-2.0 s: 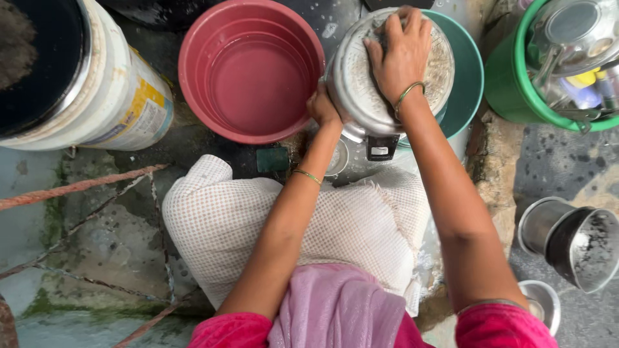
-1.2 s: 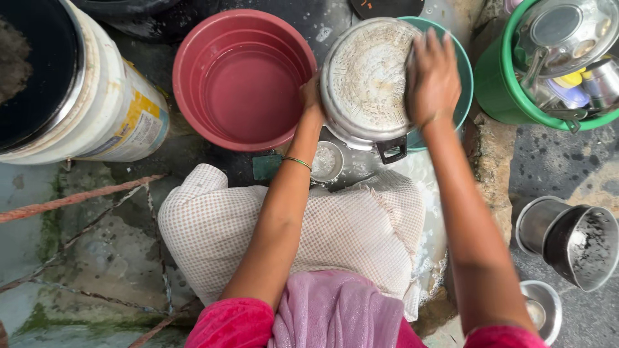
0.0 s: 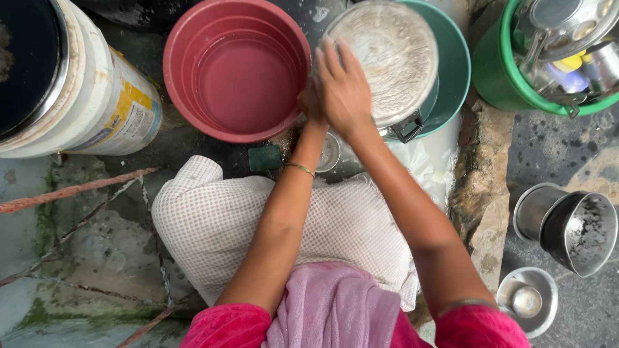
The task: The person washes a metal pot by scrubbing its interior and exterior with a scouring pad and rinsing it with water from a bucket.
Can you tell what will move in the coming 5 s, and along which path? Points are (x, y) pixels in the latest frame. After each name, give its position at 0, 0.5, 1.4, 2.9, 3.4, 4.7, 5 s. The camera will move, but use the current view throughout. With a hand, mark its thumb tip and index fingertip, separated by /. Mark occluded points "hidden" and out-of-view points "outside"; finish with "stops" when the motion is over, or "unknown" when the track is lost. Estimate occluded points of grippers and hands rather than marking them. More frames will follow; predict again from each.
aluminium pressure cooker pot: (378, 66) (377, 68) (373, 79) (377, 72) (380, 69) (388, 77) (383, 76)
right hand: (328, 82)/(325, 56) (330, 91)/(324, 60) (385, 97)/(388, 67) (342, 60)/(342, 35) (387, 16)/(387, 12) (367, 28)/(374, 20) (413, 9)/(419, 10)

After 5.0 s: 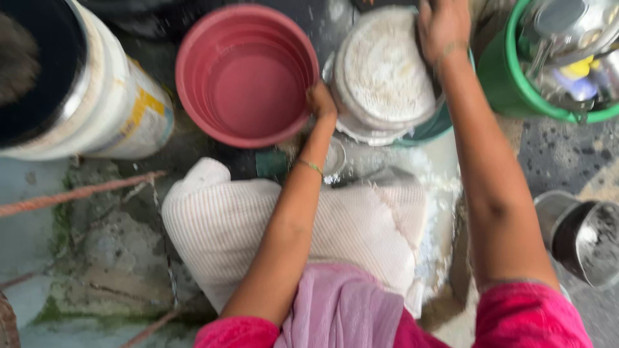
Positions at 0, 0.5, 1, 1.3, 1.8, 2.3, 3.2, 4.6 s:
aluminium pressure cooker pot: (385, 74) (379, 75) (381, 69) (384, 73) (380, 70) (375, 73) (376, 72) (370, 67)
right hand: (413, 7)/(419, 7) (377, 9)/(387, 8) (362, 19)/(371, 16) (391, 88)/(395, 60) (399, 80)/(414, 40) (413, 58)/(434, 23) (392, 15)/(402, 8) (309, 78)/(312, 41)

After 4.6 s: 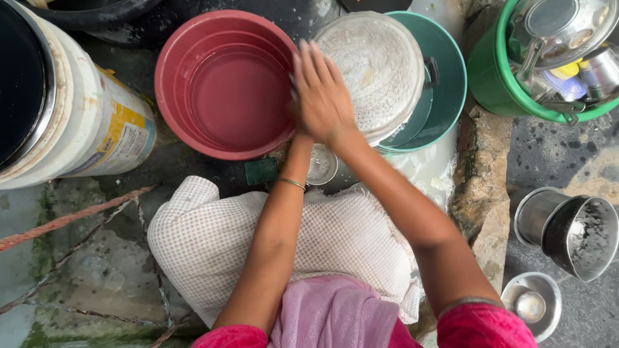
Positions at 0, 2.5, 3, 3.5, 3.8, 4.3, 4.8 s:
aluminium pressure cooker pot: (366, 77) (371, 71) (373, 70) (374, 68) (384, 63) stops
steel wool scouring pad: hidden hidden hidden hidden (418, 87) (360, 0) (357, 17)
left hand: (302, 90)/(315, 94) (303, 85)/(318, 86) (303, 81)/(316, 86) (301, 78)/(314, 84) stops
right hand: (301, 97)/(304, 59) (379, 80)/(389, 71) (407, 54)/(421, 42) outside (415, 80)/(426, 73) (346, 4)/outside (343, 20)/(348, 9)

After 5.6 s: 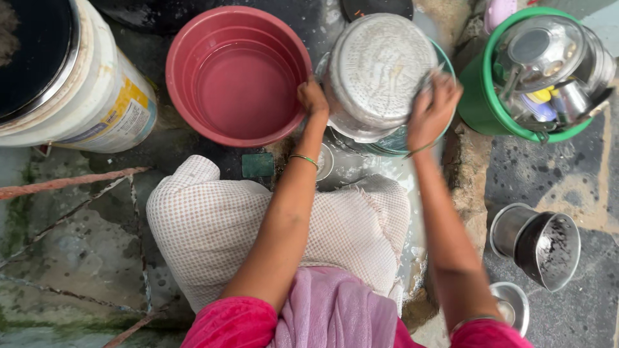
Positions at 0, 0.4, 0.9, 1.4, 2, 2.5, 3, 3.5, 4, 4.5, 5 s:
aluminium pressure cooker pot: (379, 76) (392, 70) (389, 105) (395, 93) (398, 82) (385, 85) (396, 96) (385, 89) (379, 83) (380, 77) (381, 75)
steel wool scouring pad: (428, 83) (374, 74) (418, 89) (419, 109) (399, 111) (400, 100) (445, 67) (435, 46) (443, 56) (417, 94) (392, 113)
left hand: (310, 72)/(312, 81) (350, 50)/(351, 65) (405, 73)/(384, 80) (379, 58)/(377, 46) (372, 51)/(358, 59) (356, 59)/(344, 72) (364, 149)/(355, 114) (362, 50)/(347, 59) (358, 32)/(341, 50) (366, 16)/(347, 35) (373, 20)/(353, 39)
right hand: (426, 89)/(433, 72) (371, 78)/(376, 60) (424, 91)/(433, 72) (408, 120)/(418, 114) (396, 127)/(405, 112) (384, 119)/(393, 98) (439, 68)/(445, 49) (443, 53)/(429, 39) (441, 67)/(440, 62) (398, 101)/(401, 100) (376, 121)/(386, 114)

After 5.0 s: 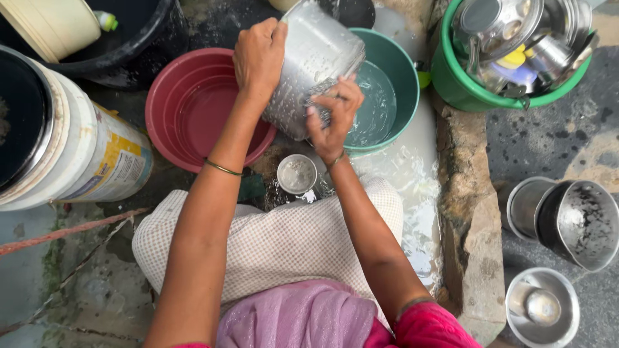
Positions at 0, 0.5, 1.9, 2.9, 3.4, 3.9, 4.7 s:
aluminium pressure cooker pot: (311, 68) (314, 68) (308, 63) (331, 71) (330, 96) (317, 91) (317, 82)
steel wool scouring pad: (324, 100) (349, 91) (333, 92) (345, 38) (358, 44) (326, 29) hidden
left hand: (283, 22)/(275, 44) (278, 31)/(271, 54) (272, 23)/(272, 34) (296, 71)/(290, 81) (309, 125)/(301, 100) (275, 93)/(279, 88) (287, 99)/(291, 103)
right hand: (312, 111)/(318, 102) (337, 92)/(345, 82) (324, 92)/(333, 82) (327, 61)/(343, 36) (351, 45)/(356, 36) (337, 16)/(346, 8) (370, 93)/(354, 79)

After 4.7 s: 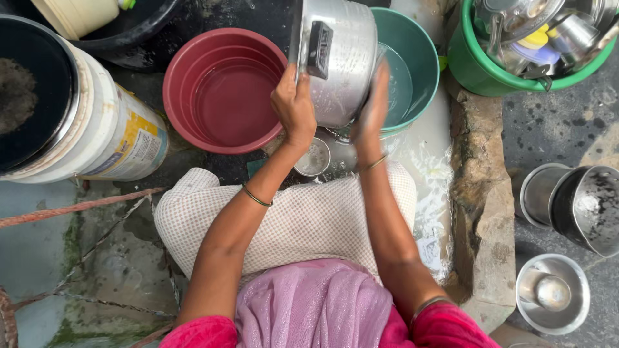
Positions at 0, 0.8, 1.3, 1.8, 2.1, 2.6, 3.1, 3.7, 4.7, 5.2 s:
aluminium pressure cooker pot: (334, 60) (351, 57) (393, 70) (387, 61) (383, 71) (364, 77) (361, 87) (362, 98) (360, 91) (361, 97)
steel wool scouring pad: hidden hidden hidden (437, 98) (439, 93) (425, 90) (415, 87) (420, 87) (413, 91) (418, 86)
left hand: (304, 76)/(308, 81) (363, 91)/(360, 79) (389, 111)/(383, 108) (358, 51)/(360, 57) (361, 73)/(364, 72) (378, 134)/(383, 120) (365, 136)/(366, 132) (366, 98)/(364, 88) (366, 65)/(378, 53) (345, 65)/(347, 52)
right hand: (386, 73)/(370, 59) (432, 59)/(411, 47) (424, 68)/(407, 60) (426, 92)/(438, 99) (428, 99)/(444, 95) (419, 104)/(431, 84) (421, 104)/(420, 80) (425, 101)/(427, 80) (422, 105)/(419, 84) (424, 100)/(423, 79)

